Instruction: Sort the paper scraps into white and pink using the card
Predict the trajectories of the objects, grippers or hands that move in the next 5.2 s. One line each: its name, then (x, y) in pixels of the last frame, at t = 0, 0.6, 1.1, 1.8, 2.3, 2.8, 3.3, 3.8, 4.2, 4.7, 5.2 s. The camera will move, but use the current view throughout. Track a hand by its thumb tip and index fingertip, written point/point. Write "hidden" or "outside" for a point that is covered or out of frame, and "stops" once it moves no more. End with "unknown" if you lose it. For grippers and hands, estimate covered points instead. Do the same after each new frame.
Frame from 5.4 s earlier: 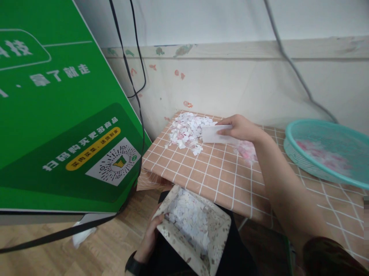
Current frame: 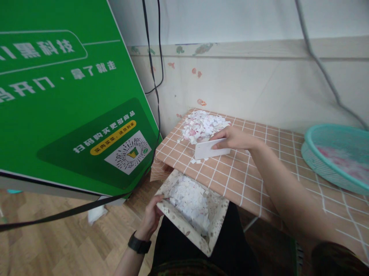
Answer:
white card: (210, 149) (211, 149) (210, 147) (206, 151) (215, 144) (214, 168) (199, 167) (192, 182) (230, 143) (220, 138) (222, 138)
square speckled tray: (191, 209) (192, 209) (192, 208) (192, 208) (191, 208) (189, 205) (187, 202) (187, 202) (190, 206) (203, 221) (210, 224)
small bunch of white paper scraps: (197, 161) (197, 161) (198, 161) (198, 161) (199, 162) (195, 165) (191, 168) hidden hidden hidden hidden
right hand: (215, 149)/(208, 147) (215, 149)/(207, 147) (214, 146)/(207, 143) (210, 150)/(203, 149) (219, 145)/(213, 142) (218, 172)/(209, 165) (203, 171)/(195, 166) (200, 185)/(192, 181) (234, 141)/(234, 134) (224, 136)/(221, 133) (222, 137)/(218, 134)

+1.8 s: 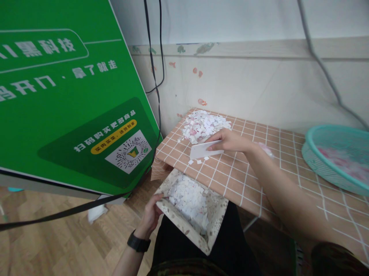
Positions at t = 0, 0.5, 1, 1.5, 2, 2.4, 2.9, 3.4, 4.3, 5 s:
white card: (206, 150) (215, 144) (214, 168) (199, 167) (192, 181) (231, 143) (220, 138) (222, 138) (217, 140) (212, 140)
square speckled tray: (191, 208) (191, 208) (189, 205) (187, 201) (186, 202) (190, 206) (203, 221) (209, 224) stops
small bunch of white paper scraps: (198, 161) (199, 162) (195, 164) (191, 167) hidden hidden hidden hidden hidden hidden
small bunch of white paper scraps: hidden hidden hidden hidden hidden (207, 145) (207, 148) (204, 152) stops
right hand: (210, 150)/(203, 148) (219, 144)/(213, 142) (218, 172)/(209, 165) (203, 170)/(195, 165) (200, 184)/(192, 180) (234, 140)/(234, 134) (225, 135)/(222, 133) (222, 136)/(218, 133) (217, 136)/(214, 134) (214, 137)/(211, 135)

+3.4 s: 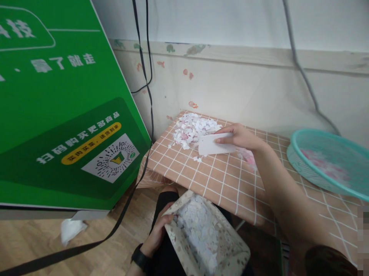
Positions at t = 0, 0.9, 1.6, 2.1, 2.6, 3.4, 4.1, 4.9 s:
white card: (216, 144) (211, 146) (206, 146) (209, 149) (208, 155) (214, 168) (233, 220) (223, 156)
square speckled tray: (205, 236) (205, 238) (206, 239) (206, 239) (206, 240) (166, 217) (163, 204) (185, 212)
small bunch of white paper scraps: (198, 159) (197, 159) (195, 159) (193, 162) (192, 167) (197, 163) stops
left hand: (172, 215)/(179, 204) (173, 216)/(179, 206) (172, 216)/(179, 205) (172, 216)/(179, 205) (172, 217)/(179, 206) (132, 214)/(138, 212) (134, 204)/(137, 203) (159, 207)/(160, 198)
right hand: (216, 142)/(212, 139) (211, 142)/(207, 140) (208, 144)/(204, 141) (210, 147)/(205, 144) (209, 152)/(204, 149) (219, 170)/(214, 169) (252, 225)/(234, 222) (232, 156)/(227, 156)

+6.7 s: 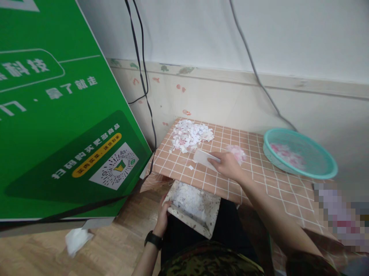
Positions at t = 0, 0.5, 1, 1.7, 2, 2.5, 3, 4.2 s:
white card: (206, 160) (209, 167) (219, 162) (213, 171) (213, 168) (210, 162) (203, 167) (215, 154)
left hand: (170, 200)/(171, 193) (169, 200)/(170, 193) (169, 200)/(170, 194) (170, 200)/(170, 193) (169, 200)/(170, 194) (167, 200)/(169, 196) (167, 200)/(168, 197) (167, 200)/(169, 201)
right hand: (211, 159)/(207, 159) (213, 165)/(209, 165) (222, 160)/(219, 161) (218, 169)/(214, 170) (217, 167)/(213, 165) (214, 160)/(210, 158) (210, 169)/(205, 167) (219, 150)/(219, 154)

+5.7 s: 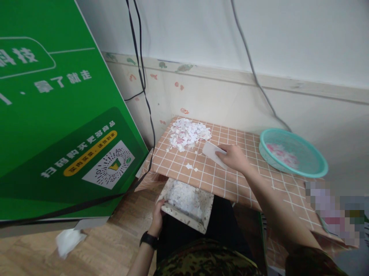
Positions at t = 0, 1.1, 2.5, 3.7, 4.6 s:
white card: (215, 154) (207, 151) (207, 158) (196, 177) (194, 185)
right hand: (218, 152)/(218, 155) (212, 149)/(208, 149) (213, 158)/(208, 158) (200, 183)/(194, 175) (199, 188)/(193, 189)

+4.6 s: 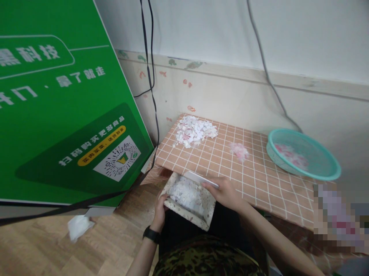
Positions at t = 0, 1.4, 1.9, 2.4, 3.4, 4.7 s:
white card: (200, 180) (238, 149) outside outside (214, 140) (208, 146)
right hand: (205, 183)/(199, 183) (238, 152)/(239, 147) outside outside (215, 141)/(217, 145) (210, 146)/(211, 149)

